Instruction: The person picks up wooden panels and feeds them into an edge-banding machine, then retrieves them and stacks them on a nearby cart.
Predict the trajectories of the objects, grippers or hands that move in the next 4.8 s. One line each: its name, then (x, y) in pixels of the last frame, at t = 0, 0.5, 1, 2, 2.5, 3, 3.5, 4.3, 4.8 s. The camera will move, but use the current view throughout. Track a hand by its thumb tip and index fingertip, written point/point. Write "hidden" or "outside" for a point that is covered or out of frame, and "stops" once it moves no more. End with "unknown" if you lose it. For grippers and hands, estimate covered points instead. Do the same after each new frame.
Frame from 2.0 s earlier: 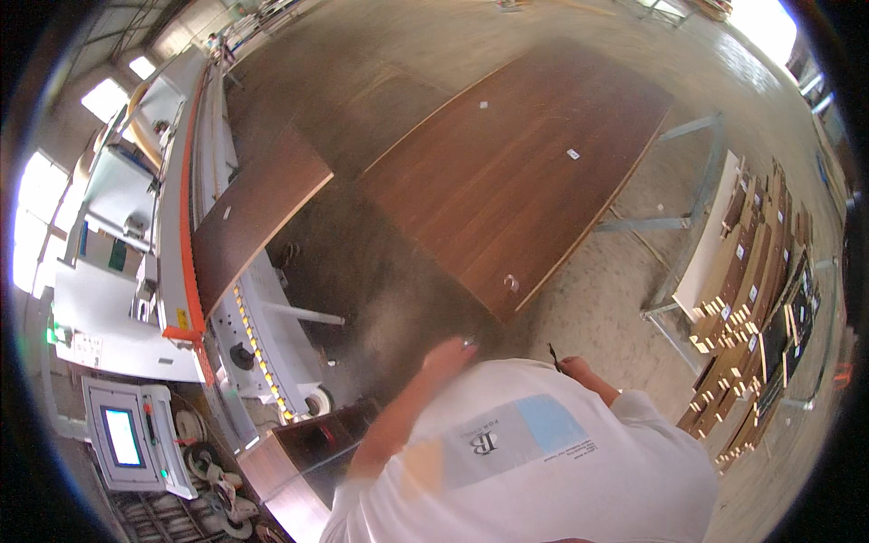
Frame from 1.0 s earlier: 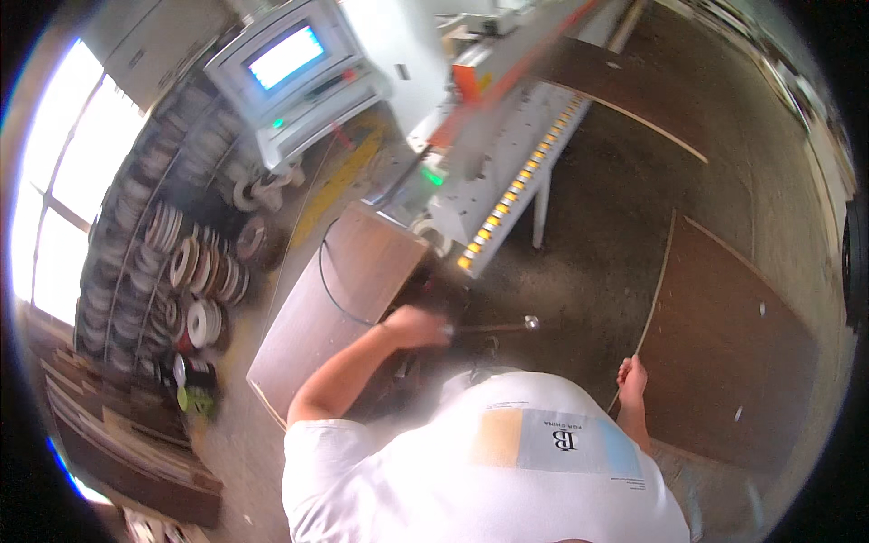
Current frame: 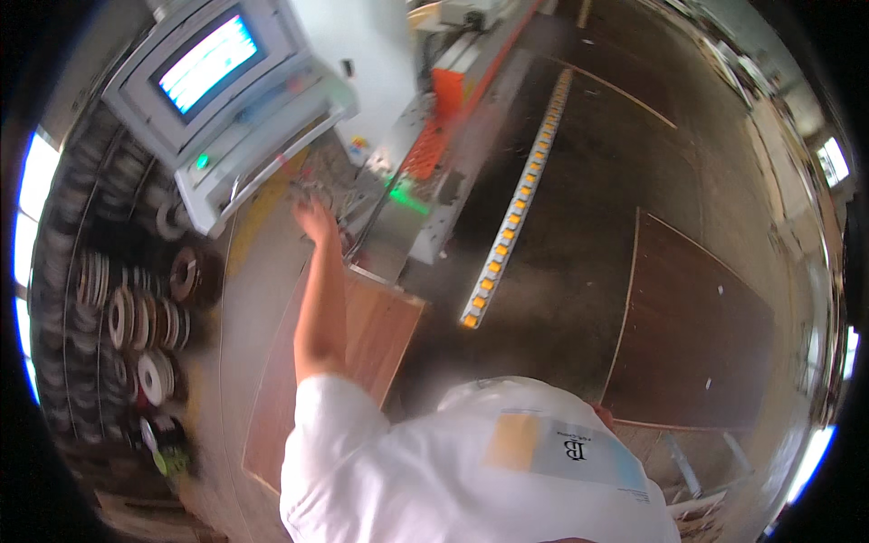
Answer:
support rail with yellow rollers: (527, 190) (560, 152) (611, 155) (649, 180) (661, 166) stops
long brown wooden panel: (679, 384) (679, 384) (679, 384) (679, 384) (679, 384) (688, 387) (681, 383) (663, 367) (647, 356)
left hand: (330, 196)/(322, 198) (493, 293)/(486, 281) (545, 315)/(536, 305) (578, 333)/(566, 321) (583, 383)/(581, 379) (600, 375)/(587, 377) (603, 375)/(591, 377) (490, 299)/(476, 297) (447, 272)/(429, 251)
right hand: (586, 413)/(588, 414) (582, 410)/(577, 417) (576, 457)/(572, 460) (562, 467)/(560, 467) (582, 470)/(574, 471) (560, 507)/(552, 507) (572, 489)/(566, 488) (622, 429)/(609, 422) (595, 419)/(577, 421)

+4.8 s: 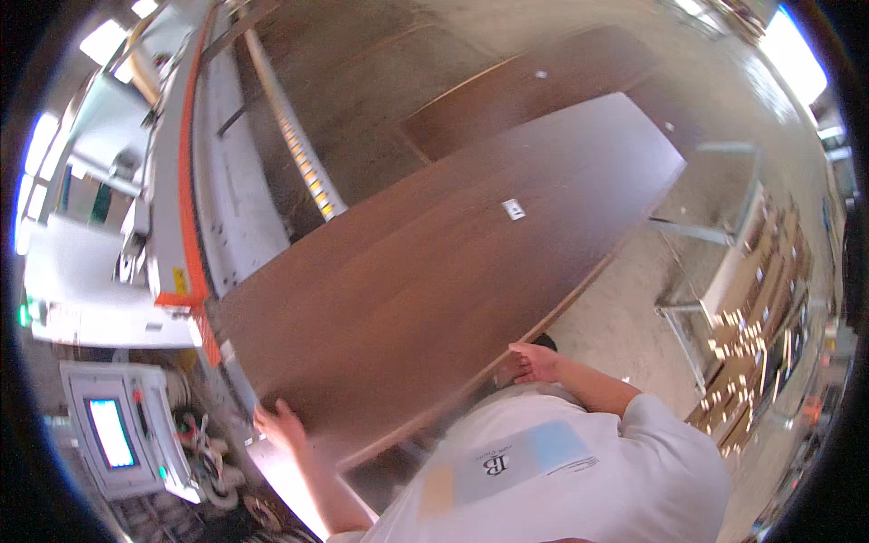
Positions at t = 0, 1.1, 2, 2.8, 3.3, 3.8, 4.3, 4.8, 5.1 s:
long brown wooden panel: (468, 265) (462, 270) (438, 256) (423, 241) (421, 249) (359, 45) stops
long brown wooden panel: (523, 88) (523, 88) (523, 88) (523, 88) (523, 88) (523, 88) (523, 88) (570, 121) (577, 111)
right hand: (512, 344)/(505, 356) (646, 220)/(636, 234) (655, 204)/(644, 222) (639, 191)/(626, 203) (604, 243)/(600, 243) (622, 349)/(617, 345) (617, 371)/(611, 369) (610, 409)/(607, 413) (603, 422)/(600, 420)

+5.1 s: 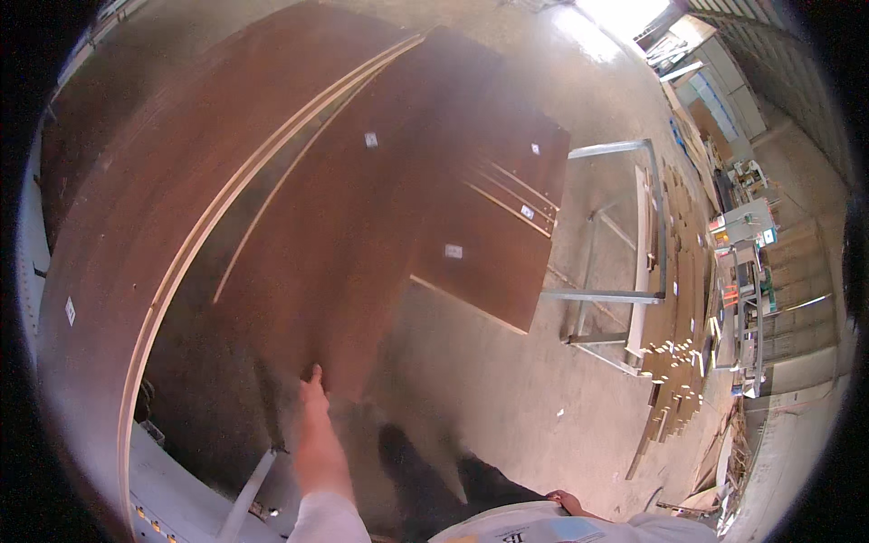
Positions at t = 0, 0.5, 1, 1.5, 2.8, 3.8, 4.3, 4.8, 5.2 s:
long brown wooden panel: (373, 183) (493, 273) (636, 430) outside hidden outside outside outside outside
left hand: (312, 363)/(302, 370) (407, 414)/(396, 416) (421, 521)/(409, 517) outside unknown
right hand: (541, 496)/(537, 492) (537, 476)/(535, 473) (520, 423)/(518, 423) (471, 461)/(463, 454) (429, 482)/(431, 479) (449, 309)/(436, 319) (463, 295)/(446, 313) (505, 308)/(480, 322) (513, 384)/(482, 391)

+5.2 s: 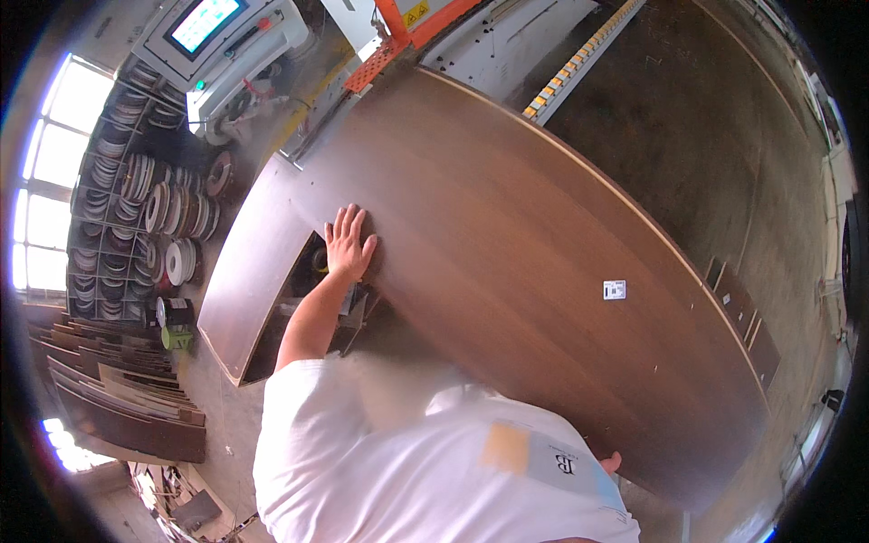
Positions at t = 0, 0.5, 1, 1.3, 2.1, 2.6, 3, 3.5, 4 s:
support rail with yellow rollers: (577, 64) (577, 64) (577, 64) (577, 64) (446, 168) (455, 146) (499, 119) (571, 68) (571, 68)
long brown wooden panel: (536, 265) (521, 246) (544, 213) (574, 187) (737, 58) stops
left hand: (373, 238)/(361, 211) (355, 223)/(346, 199) (385, 182)/(374, 160) (404, 154)/(394, 134) (428, 188)/(428, 199) (421, 190)/(421, 201) (431, 186)/(428, 184) (581, 315)/(577, 315) (624, 357)/(623, 352)
right hand: (622, 452)/(609, 434) (625, 447)/(611, 433) (652, 407)/(636, 397) (665, 370)/(651, 361) (510, 438)/(506, 426) (491, 464)/(494, 460) (554, 417)/(550, 417) (562, 448)/(554, 446) (488, 462)/(488, 457)

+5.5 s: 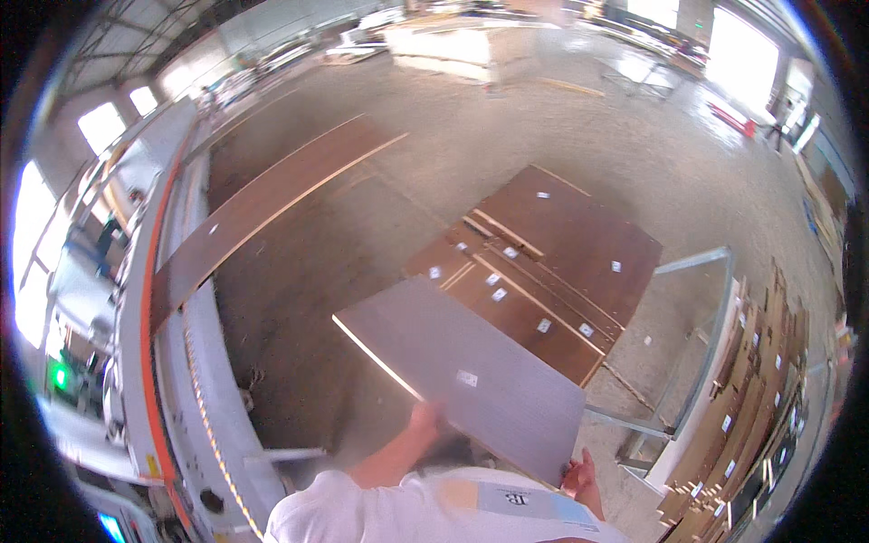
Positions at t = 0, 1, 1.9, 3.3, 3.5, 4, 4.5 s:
support rail with yellow rollers: (204, 407) (204, 407) (204, 407) (235, 488) (230, 484) (236, 517) (236, 517)
short brown wooden panel: (468, 373) (319, 490) (236, 527) (186, 452) stops
left hand: (445, 404)/(442, 407) (350, 532)/(354, 521) outside (266, 505)/(250, 500) (266, 508)/(249, 501) outside outside
right hand: (586, 446)/(560, 453) (435, 433)/(440, 435) (324, 514)/(334, 507) outside outside outside outside

